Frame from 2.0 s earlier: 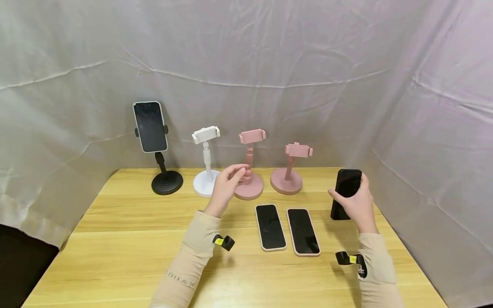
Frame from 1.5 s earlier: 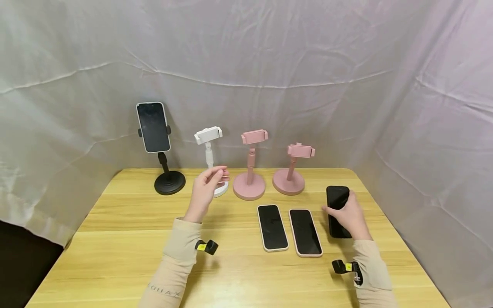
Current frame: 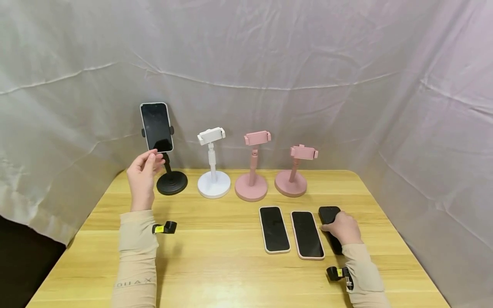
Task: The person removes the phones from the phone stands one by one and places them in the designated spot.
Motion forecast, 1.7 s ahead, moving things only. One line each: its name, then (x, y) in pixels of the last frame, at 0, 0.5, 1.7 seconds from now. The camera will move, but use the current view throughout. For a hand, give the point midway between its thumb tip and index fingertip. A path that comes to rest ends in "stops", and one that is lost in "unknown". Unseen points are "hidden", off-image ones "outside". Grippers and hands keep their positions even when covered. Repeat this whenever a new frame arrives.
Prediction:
left hand: (157, 152) (143, 141) (143, 129)
right hand: (330, 224) (329, 218) (241, 176)

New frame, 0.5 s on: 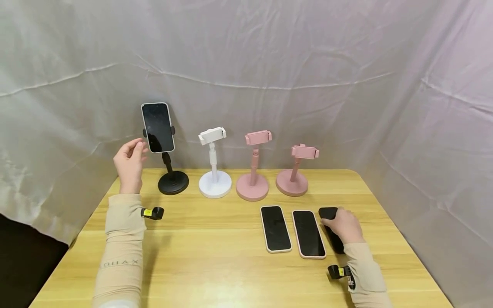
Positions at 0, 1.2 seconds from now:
left hand: (144, 141) (144, 129)
right hand: (330, 218) (242, 176)

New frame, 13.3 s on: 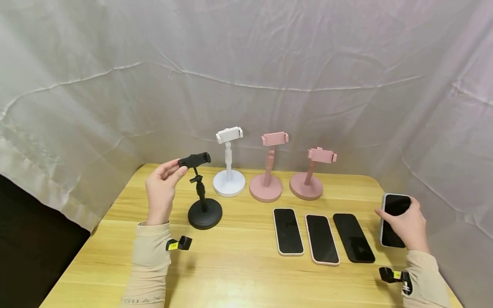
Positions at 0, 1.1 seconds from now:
phone in pale blue-white case: (395, 220) (381, 231)
black phone stand: (201, 191) (180, 168)
left hand: (185, 164) (163, 142)
right hand: (396, 203) (377, 219)

